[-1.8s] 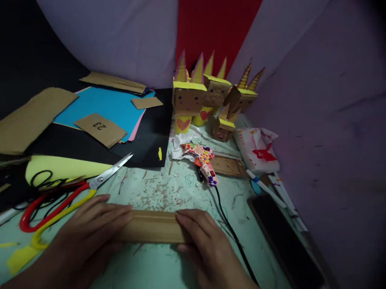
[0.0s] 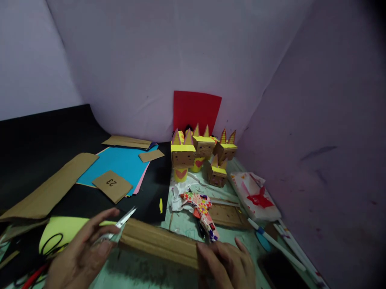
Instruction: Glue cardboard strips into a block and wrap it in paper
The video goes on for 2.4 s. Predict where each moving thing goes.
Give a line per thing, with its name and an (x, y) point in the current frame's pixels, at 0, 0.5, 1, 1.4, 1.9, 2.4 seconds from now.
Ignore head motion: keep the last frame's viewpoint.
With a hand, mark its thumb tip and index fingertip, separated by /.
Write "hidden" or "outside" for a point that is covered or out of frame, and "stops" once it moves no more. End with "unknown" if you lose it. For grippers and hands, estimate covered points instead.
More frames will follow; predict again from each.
long brown cardboard tube: hidden hidden (170, 263) (177, 252) (198, 283) (190, 273)

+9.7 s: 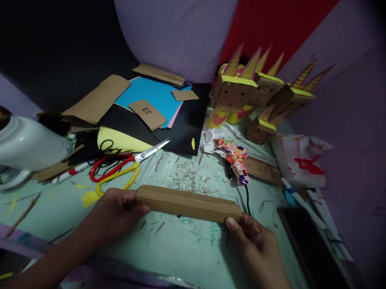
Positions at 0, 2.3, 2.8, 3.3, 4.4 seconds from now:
long brown cardboard tube: (188, 205) hidden (194, 181) (190, 197) (204, 194)
left hand: (145, 205)/(130, 216) (197, 145)/(192, 121) (189, 137)/(185, 129) (192, 134)/(181, 136) (197, 186)/(213, 164)

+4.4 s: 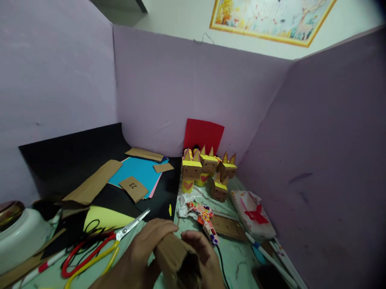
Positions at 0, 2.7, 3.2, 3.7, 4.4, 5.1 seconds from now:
long brown cardboard tube: (175, 258) (180, 235) (164, 213) (179, 222) (173, 228) (185, 229)
right hand: (188, 247)/(183, 239) (208, 249)/(203, 238) (216, 223)/(211, 222) (211, 227)/(205, 237) (211, 232)/(205, 238) (221, 223)/(216, 243)

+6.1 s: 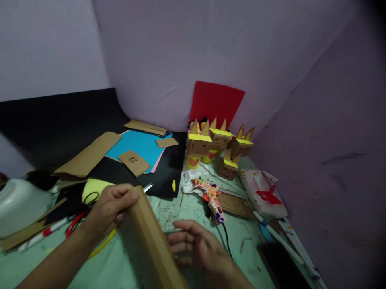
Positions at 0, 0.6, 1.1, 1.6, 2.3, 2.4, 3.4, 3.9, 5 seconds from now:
blue paper sheet: (139, 147) (139, 147) (139, 147) (139, 147) (139, 147) (139, 147) (135, 143) (135, 143) (133, 139)
left hand: (142, 194)/(131, 203) (159, 265)/(170, 219) (134, 203)/(134, 204) (117, 212)/(125, 212) (103, 188)/(108, 185) (116, 177)/(121, 172) (135, 146)/(133, 147) (134, 148)/(132, 149) (141, 156)/(142, 152)

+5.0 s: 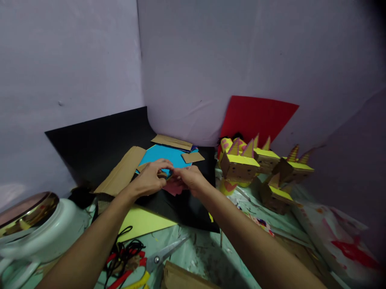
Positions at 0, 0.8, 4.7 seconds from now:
long brown cardboard tube: (187, 280) (187, 280) outside
full yellow paper sheet: hidden (183, 163) outside
blue paper sheet: (166, 157) (159, 155) (199, 200)
left hand: (174, 176)/(175, 171) (161, 175)/(160, 169) outside
right hand: (170, 168)/(171, 170) (198, 156)/(196, 159) unknown

